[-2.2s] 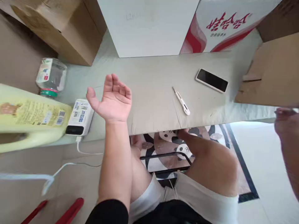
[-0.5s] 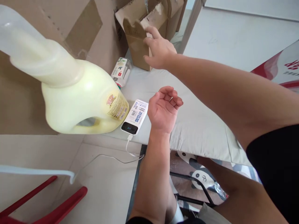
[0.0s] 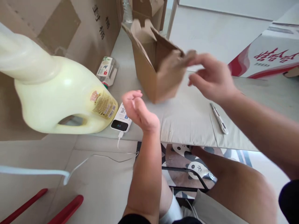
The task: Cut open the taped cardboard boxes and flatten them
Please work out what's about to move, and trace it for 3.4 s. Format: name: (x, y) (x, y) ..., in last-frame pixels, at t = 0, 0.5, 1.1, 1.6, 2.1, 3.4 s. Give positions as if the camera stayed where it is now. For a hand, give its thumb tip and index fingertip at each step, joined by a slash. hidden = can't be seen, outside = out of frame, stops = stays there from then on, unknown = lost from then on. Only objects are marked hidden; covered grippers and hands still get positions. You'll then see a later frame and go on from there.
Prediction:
brown cardboard box with torn flaps: (156, 65) (208, 115) (207, 113) (205, 116) (213, 80) (203, 99)
left hand: (136, 97)/(142, 96) (167, 88)/(184, 79) (209, 93)/(195, 84) (190, 94)/(195, 90) (188, 90)/(186, 95) (219, 113)/(213, 93)
right hand: (185, 76)/(185, 68) (269, 134)/(265, 128) (266, 129)/(252, 117) (264, 127)/(251, 109) (252, 131)/(238, 108) (229, 132)/(231, 119)

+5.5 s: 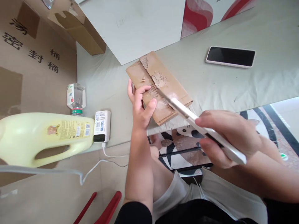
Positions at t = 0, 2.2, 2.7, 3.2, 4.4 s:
brown cardboard box with torn flaps: (159, 87) (154, 84) (156, 84) (159, 83) (153, 97)
left hand: (155, 101)/(150, 90) (122, 96)/(130, 93) (118, 99)/(133, 89) (118, 98)/(135, 93) (112, 107)/(127, 102)

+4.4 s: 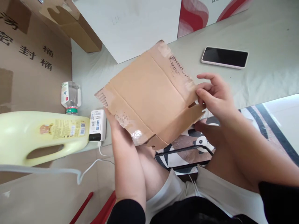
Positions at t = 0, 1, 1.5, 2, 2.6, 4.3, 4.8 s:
brown cardboard box with torn flaps: (149, 96) outside outside outside outside hidden hidden
brown cardboard box with torn flaps: (76, 28) (76, 28) (76, 28) (76, 28) (76, 28) (95, 72) (157, 89)
left hand: (107, 105)/(123, 101) (105, 95)/(114, 94) (109, 90)/(117, 98) (97, 99)/(106, 111) (80, 110)/(90, 122) (78, 118)/(88, 124) unknown
right hand: (194, 89)/(194, 80) outside unknown

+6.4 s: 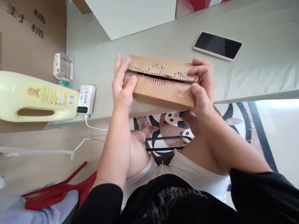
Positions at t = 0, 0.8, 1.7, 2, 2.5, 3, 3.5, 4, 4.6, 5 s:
brown cardboard box with torn flaps: (161, 81) (207, 98) (202, 85) (180, 76) (200, 42) (193, 67) (161, 74) (163, 75) (202, 66) (197, 67)
white utility knife: (180, 77) (180, 77) (180, 77) (180, 77) (180, 77) (180, 77) (180, 77) (179, 74) (178, 77) (187, 70)
left hand: (138, 75)/(130, 64) (124, 73)/(131, 78) (130, 84)/(133, 76) (117, 82)/(119, 75) (138, 86)/(151, 94) (137, 94)/(130, 79) (129, 95)/(132, 89) (130, 97)/(134, 91) (152, 96)/(153, 89) (173, 107)/(177, 94)
right hand: (194, 87)/(185, 73) (208, 84)/(196, 83) (206, 80)/(194, 71) (202, 77)/(187, 74) (205, 95)/(178, 79) (190, 107)/(173, 88) (184, 106)/(167, 96) (177, 96)/(178, 85) (184, 90)/(184, 82) (189, 83)/(187, 75)

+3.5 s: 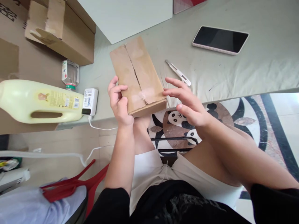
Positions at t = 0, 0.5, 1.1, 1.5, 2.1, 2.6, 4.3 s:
brown cardboard box with torn flaps: (138, 76) (139, 76) (154, 75) (154, 75) (155, 76) stops
white utility knife: (179, 73) (177, 72) (177, 75) (187, 67) (208, 116) (202, 122) hidden
left hand: (122, 97)/(126, 91) (124, 99)/(128, 93) (143, 98)/(146, 91) (165, 108)/(170, 94) (166, 108)/(163, 100) (165, 109)/(162, 102) (167, 108)/(166, 95)
right hand: (174, 107)/(160, 96) (175, 96)/(176, 85) (183, 89)/(183, 81) (186, 82)/(185, 73) (202, 129)/(196, 125) (193, 131)/(188, 130) unknown

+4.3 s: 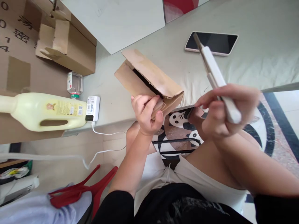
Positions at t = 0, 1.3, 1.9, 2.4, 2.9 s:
brown cardboard box with torn flaps: (149, 84) (144, 87) (128, 94) (141, 89) (140, 87)
left hand: (161, 112)/(160, 99) (156, 118)/(150, 106) (127, 122)/(123, 112) (128, 123)/(129, 110) (126, 123)/(124, 112)

